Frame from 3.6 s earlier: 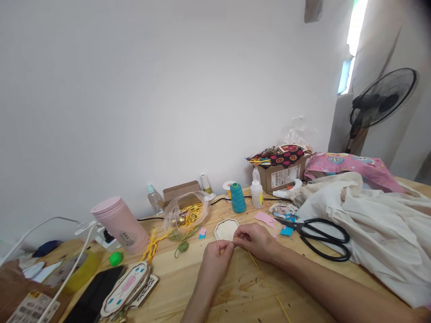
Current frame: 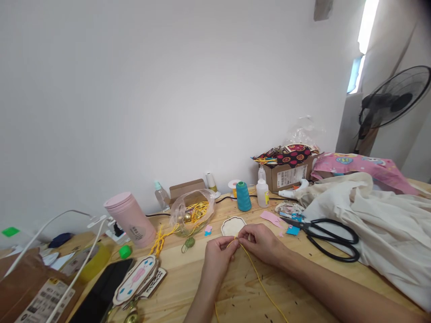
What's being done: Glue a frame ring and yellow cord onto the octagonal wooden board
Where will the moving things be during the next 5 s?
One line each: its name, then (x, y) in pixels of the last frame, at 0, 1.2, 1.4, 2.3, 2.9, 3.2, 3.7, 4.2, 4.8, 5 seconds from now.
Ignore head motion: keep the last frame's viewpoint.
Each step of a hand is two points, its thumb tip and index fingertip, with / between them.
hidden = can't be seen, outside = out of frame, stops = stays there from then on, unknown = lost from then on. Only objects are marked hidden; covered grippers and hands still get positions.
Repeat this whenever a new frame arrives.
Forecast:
right hand: (243, 240)/(239, 243) (245, 241)/(245, 245) (263, 223)/(265, 230) (250, 239)/(248, 240) (255, 234)/(251, 234) (244, 246)/(242, 243) (243, 235)/(242, 239) (244, 231)/(243, 234) (245, 229)/(243, 232) (245, 227)/(243, 231)

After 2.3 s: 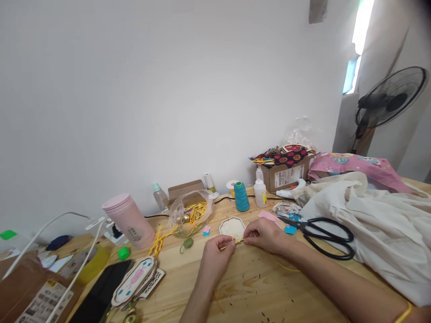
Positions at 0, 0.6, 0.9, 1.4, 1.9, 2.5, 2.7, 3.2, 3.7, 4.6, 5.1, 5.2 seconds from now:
right hand: (247, 239)/(246, 240) (253, 234)/(249, 234) (241, 246)/(239, 243) (240, 235)/(239, 239) (242, 231)/(241, 234) (242, 229)/(241, 232) (242, 228)/(241, 231) (243, 227)/(241, 230) (241, 232)/(240, 236) (241, 231)/(242, 235) (239, 239)/(236, 234) (238, 241)/(235, 238)

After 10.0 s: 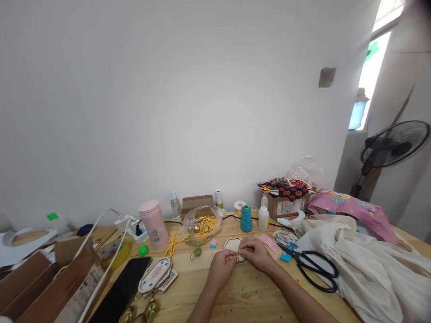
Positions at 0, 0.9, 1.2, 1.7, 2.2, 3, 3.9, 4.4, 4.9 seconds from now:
yellow cord: (238, 255) (239, 249) (238, 245) (240, 244) (241, 247) stops
left hand: (237, 254)/(240, 254) (241, 250)/(241, 254) (242, 246)/(244, 250) (241, 246)/(242, 248) (241, 247)/(243, 248) stops

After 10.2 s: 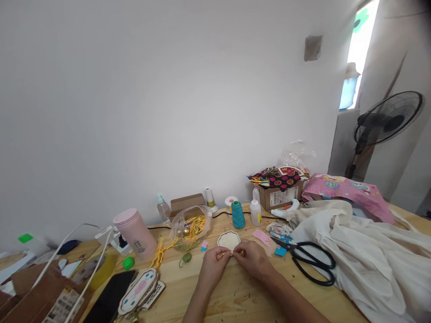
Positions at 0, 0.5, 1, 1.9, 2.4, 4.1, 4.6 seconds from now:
yellow cord: (232, 253) (233, 252) (233, 252) (234, 254) (231, 252) (233, 266) (228, 263)
right hand: (237, 252)/(234, 254) (238, 251)/(235, 254) (237, 251)/(235, 253) (238, 244)/(240, 257) (233, 248)/(227, 246) unknown

